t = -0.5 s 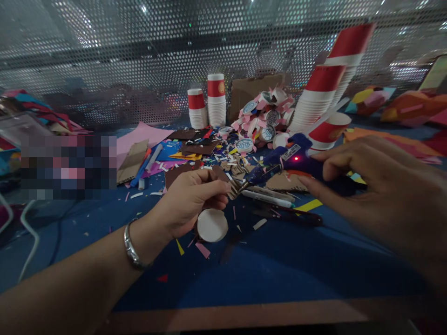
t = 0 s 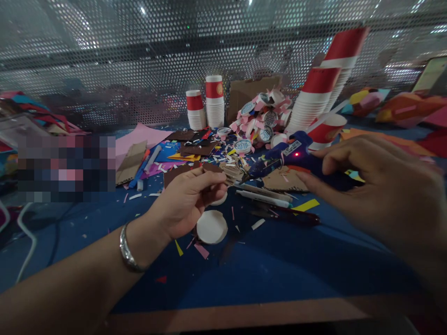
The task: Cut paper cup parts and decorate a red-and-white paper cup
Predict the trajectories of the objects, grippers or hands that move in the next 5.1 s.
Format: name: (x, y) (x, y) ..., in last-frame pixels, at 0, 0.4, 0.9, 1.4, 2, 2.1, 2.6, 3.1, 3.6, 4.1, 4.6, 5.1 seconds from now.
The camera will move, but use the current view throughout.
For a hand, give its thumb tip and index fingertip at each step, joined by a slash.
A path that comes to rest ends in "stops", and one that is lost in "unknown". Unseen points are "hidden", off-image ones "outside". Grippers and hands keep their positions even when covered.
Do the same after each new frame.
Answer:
blue hot glue gun: (295, 157) (307, 155) (306, 172) stops
brown strip with cardboard piece: (219, 171) (212, 169) (211, 168) (207, 168) (209, 168) (209, 168) (205, 168) (205, 169) (205, 165) (211, 172) (213, 176) (213, 177)
short brown paper strip: (226, 252) (226, 252) (226, 252) hidden hidden hidden hidden (231, 189) (238, 175) (237, 183) (233, 187) hidden
left hand: (229, 176)/(221, 178) (224, 173)/(217, 175) (223, 172)/(218, 173) (219, 172)/(215, 173) (221, 172)/(216, 174) (221, 172)/(215, 175) (218, 172)/(213, 174) (220, 171)/(220, 175) (216, 167)/(221, 165) (223, 177)/(217, 178) (229, 182)/(221, 185) (238, 187)/(219, 188)
right hand: (305, 172)/(327, 174) (310, 166)/(335, 164) (297, 177)/(314, 174) (236, 244)/(230, 245) (240, 247)/(228, 251) (242, 249)/(231, 255) (244, 209)/(235, 214) (240, 194)/(230, 186) (231, 186)/(242, 181) (234, 191)/(244, 189) (229, 195)/(241, 198) (229, 196)/(242, 199)

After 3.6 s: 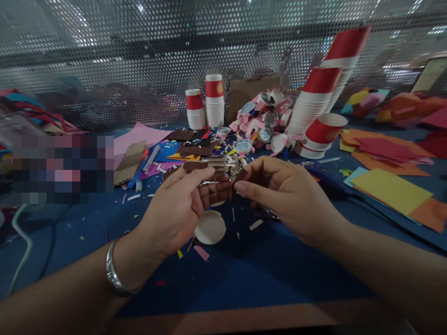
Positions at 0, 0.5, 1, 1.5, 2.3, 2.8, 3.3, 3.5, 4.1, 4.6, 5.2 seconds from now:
brown strip with cardboard piece: (205, 166) (211, 173) (214, 177) (214, 178) (214, 179) (215, 180) (217, 184) (218, 186) (216, 180) (217, 178) (214, 174)
short brown paper strip: (240, 177) (239, 184) (235, 189) hidden hidden hidden hidden hidden hidden hidden hidden
left hand: (216, 168)/(221, 166) (224, 179)/(217, 179) (230, 184)/(221, 186) (239, 189)/(220, 189) (243, 191)/(224, 190) (244, 203)/(226, 192) (245, 208)/(228, 196) (245, 210)/(231, 199) (243, 198)/(228, 189) (242, 196)/(228, 187) (237, 193)/(225, 182)
right hand: (233, 188)/(243, 182) (235, 193)/(246, 190) (230, 197)/(242, 199) (230, 198)/(243, 200) (230, 197)/(242, 200) (231, 196)/(240, 198) (233, 197)/(241, 201) (236, 197)/(243, 202) (230, 200)/(239, 199) (230, 202)/(240, 201) (232, 193)/(241, 197)

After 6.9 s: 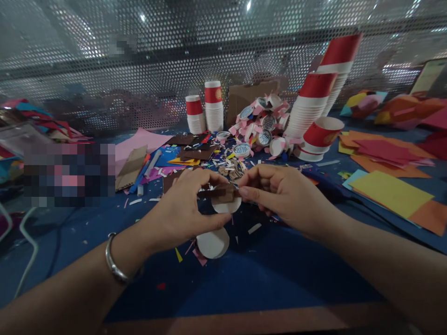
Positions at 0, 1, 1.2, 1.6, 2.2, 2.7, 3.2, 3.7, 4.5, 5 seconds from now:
brown strip with cardboard piece: (214, 194) (208, 177) (172, 154) (185, 162) (194, 165) (194, 167) (206, 173) (207, 178) (210, 182) (216, 185)
short brown paper strip: (236, 191) (233, 187) (201, 154) (212, 164) (220, 173) (219, 172) (230, 185) hidden hidden hidden
white paper cup bottom: (213, 242) (213, 242) (213, 242) (213, 242) (224, 240) (222, 226) (228, 233) (231, 188) (231, 186) (233, 189)
white paper cup bottom: (227, 202) (217, 177) (180, 149) (194, 158) (201, 163) (201, 165) (212, 176) (212, 185) (220, 188) (222, 192)
left hand: (229, 215)/(228, 187) (220, 183)/(210, 160) (191, 158)/(184, 149) (202, 166)/(195, 158) (209, 171)/(202, 158) (209, 170)/(207, 164) (220, 178)/(218, 174) (231, 189)/(225, 184) (234, 202)/(236, 179) (233, 204)/(239, 186)
right hand: (234, 190)/(240, 191) (236, 190)/(239, 188) (247, 174)/(249, 177) (233, 217)/(235, 217) (228, 236)/(236, 239) (219, 243)/(214, 216) (222, 265)/(215, 220) (229, 206)/(226, 177) (235, 201)/(228, 178) (234, 204)/(229, 180)

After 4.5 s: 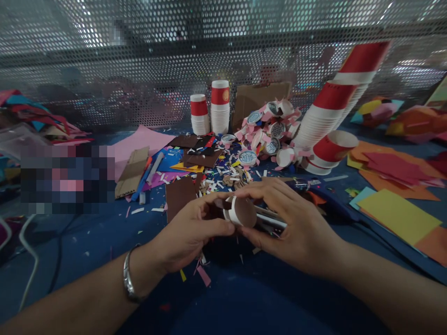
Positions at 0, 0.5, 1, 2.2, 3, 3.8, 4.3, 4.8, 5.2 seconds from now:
left hand: (245, 229)/(246, 200) (243, 231)/(248, 207) (241, 217)/(245, 205) (241, 208)/(240, 202) (239, 205)/(245, 212) (238, 204)/(243, 211) (234, 205)/(243, 210) (237, 205)/(241, 210) (245, 216)/(238, 207)
right hand: (244, 223)/(238, 201) (244, 228)/(239, 202) (243, 225)/(240, 201) (251, 217)/(246, 214) (250, 217)/(252, 224) (250, 224)/(253, 225) (253, 224)/(251, 229) (249, 224)/(250, 230) (251, 227)/(254, 233)

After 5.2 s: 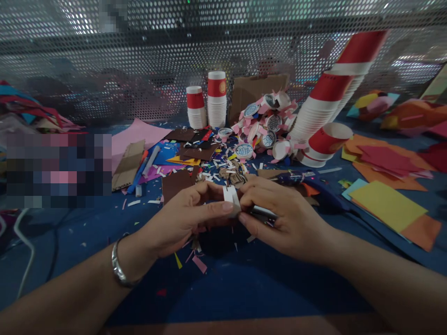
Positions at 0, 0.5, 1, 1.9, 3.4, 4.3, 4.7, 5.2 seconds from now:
white paper cup bottom: (233, 201) (234, 206) (235, 207) (229, 204) (216, 187) (227, 200) (228, 203) (229, 209)
left hand: (238, 205)/(232, 197) (242, 201)/(231, 209) (242, 200)/(234, 211) (237, 202)/(236, 210) (224, 189)/(222, 183) (240, 202)/(235, 196) (246, 218)/(240, 195) (246, 228)/(242, 204)
right hand: (244, 215)/(246, 221) (244, 216)/(252, 223) (244, 217)/(250, 224) (246, 203)/(242, 196) (239, 194)/(247, 213) (235, 204)/(245, 212) (239, 211)/(246, 208) (242, 217)/(247, 213)

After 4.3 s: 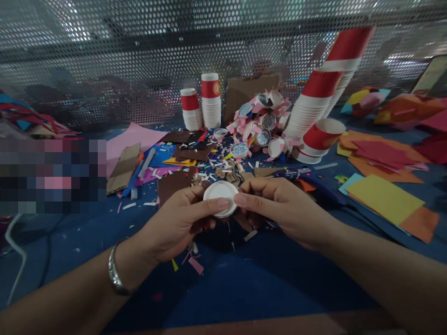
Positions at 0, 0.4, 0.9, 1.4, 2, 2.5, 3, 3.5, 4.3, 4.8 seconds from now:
brown strip with cardboard piece: hidden (203, 186) (205, 191) (202, 179) (187, 174) (198, 178) (199, 179) (201, 180) (204, 182) (174, 160)
short brown paper strip: hidden hidden hidden hidden (229, 198) (221, 218) (224, 217) (227, 217) (231, 218) (214, 182)
white paper cup bottom: (221, 199) (222, 202) (222, 207) (218, 198) (205, 183) (210, 194) (212, 193) (210, 189) (219, 196) (193, 169)
left hand: (234, 200)/(230, 195) (240, 216)/(234, 193) (240, 226)/(236, 203) (225, 206)/(217, 203) (214, 182)/(214, 180) (219, 185)/(221, 192) (222, 192)/(219, 189) (217, 184)/(219, 190) (222, 196)/(219, 184) (193, 173)/(183, 165)
right hand: (228, 202)/(239, 210) (232, 209)/(240, 207) (235, 214)/(241, 211) (228, 225)/(240, 223) (237, 193)/(247, 203) (263, 164)/(264, 168) (263, 169)/(265, 173) (255, 185)/(255, 189) (299, 176)/(304, 179) (295, 190)/(315, 181)

